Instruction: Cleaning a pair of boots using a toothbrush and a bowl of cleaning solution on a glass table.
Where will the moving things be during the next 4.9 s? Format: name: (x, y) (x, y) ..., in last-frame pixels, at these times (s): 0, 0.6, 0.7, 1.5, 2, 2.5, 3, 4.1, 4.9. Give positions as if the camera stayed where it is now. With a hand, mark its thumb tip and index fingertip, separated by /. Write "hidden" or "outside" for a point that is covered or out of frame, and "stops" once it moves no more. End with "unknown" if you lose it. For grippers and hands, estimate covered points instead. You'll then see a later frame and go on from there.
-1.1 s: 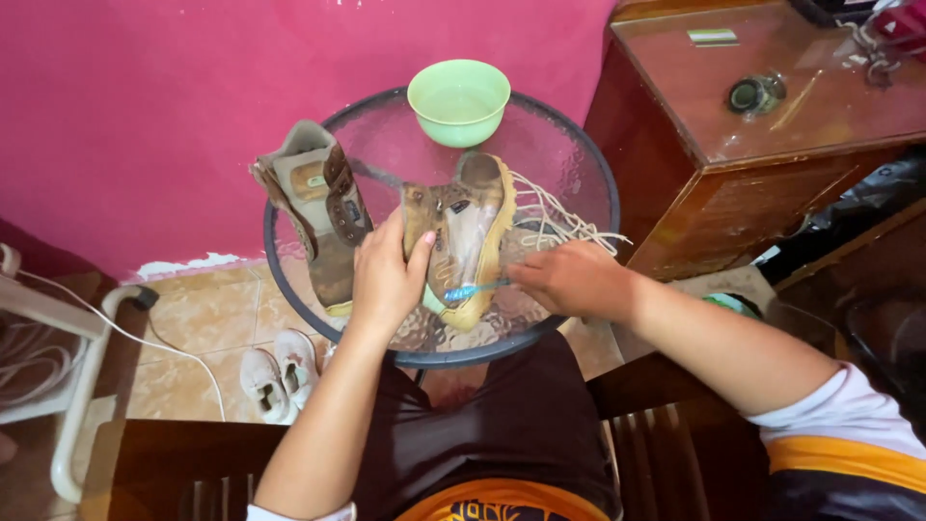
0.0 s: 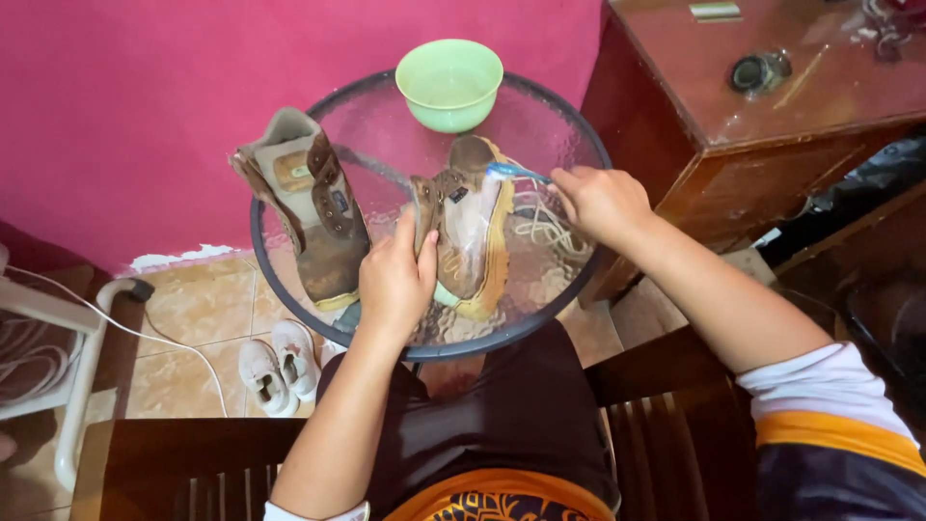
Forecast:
brown boot with yellow sole: (467, 224) (467, 225) (466, 224) (469, 226) (475, 230) (465, 228) (467, 226) (479, 242) (486, 240)
blue toothbrush: (524, 174) (497, 234) (517, 179) (498, 225) (506, 216) (508, 241) (512, 222) (472, 283) (524, 200)
left hand: (433, 236)/(416, 209) (436, 236)/(416, 199) (436, 234)/(417, 200) (437, 235)/(414, 205) (446, 238)/(427, 211) (421, 262)/(410, 264) (420, 249)/(414, 254) (418, 246)/(413, 256) (434, 232)/(411, 264)
right hand: (554, 192)/(563, 190) (549, 229)/(551, 221) (546, 204)/(554, 196) (548, 245)/(534, 231) (553, 231)/(548, 228) (556, 251)/(540, 248) (553, 237)/(560, 230) (517, 282)/(505, 270) (562, 217)/(556, 219)

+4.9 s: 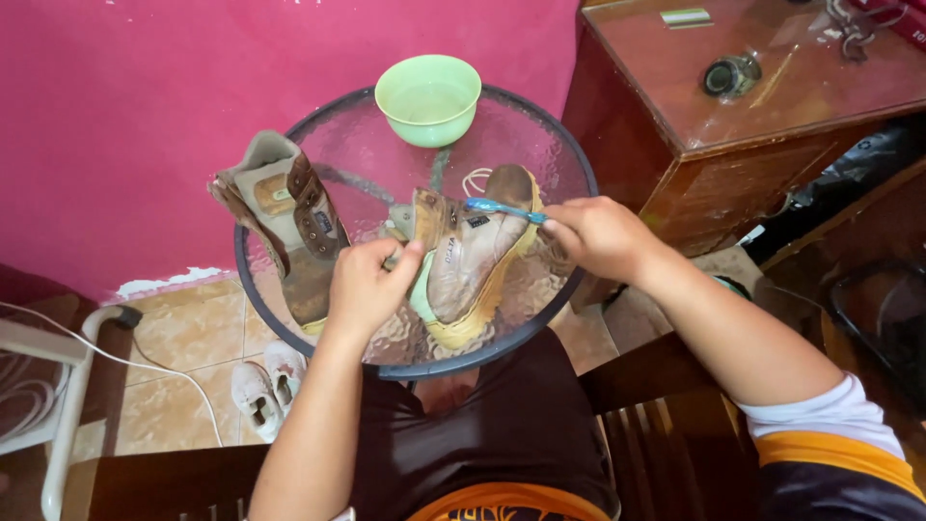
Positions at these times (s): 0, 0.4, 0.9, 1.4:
blue toothbrush: (508, 210) (502, 241) (491, 247) (496, 214)
left hand: (419, 247)/(398, 281) (443, 234)/(434, 243) (427, 267)/(431, 245) (427, 282)/(413, 240)
right hand: (547, 225)/(541, 227) (549, 278)/(522, 251) (541, 283)/(508, 263) (554, 236)/(524, 222)

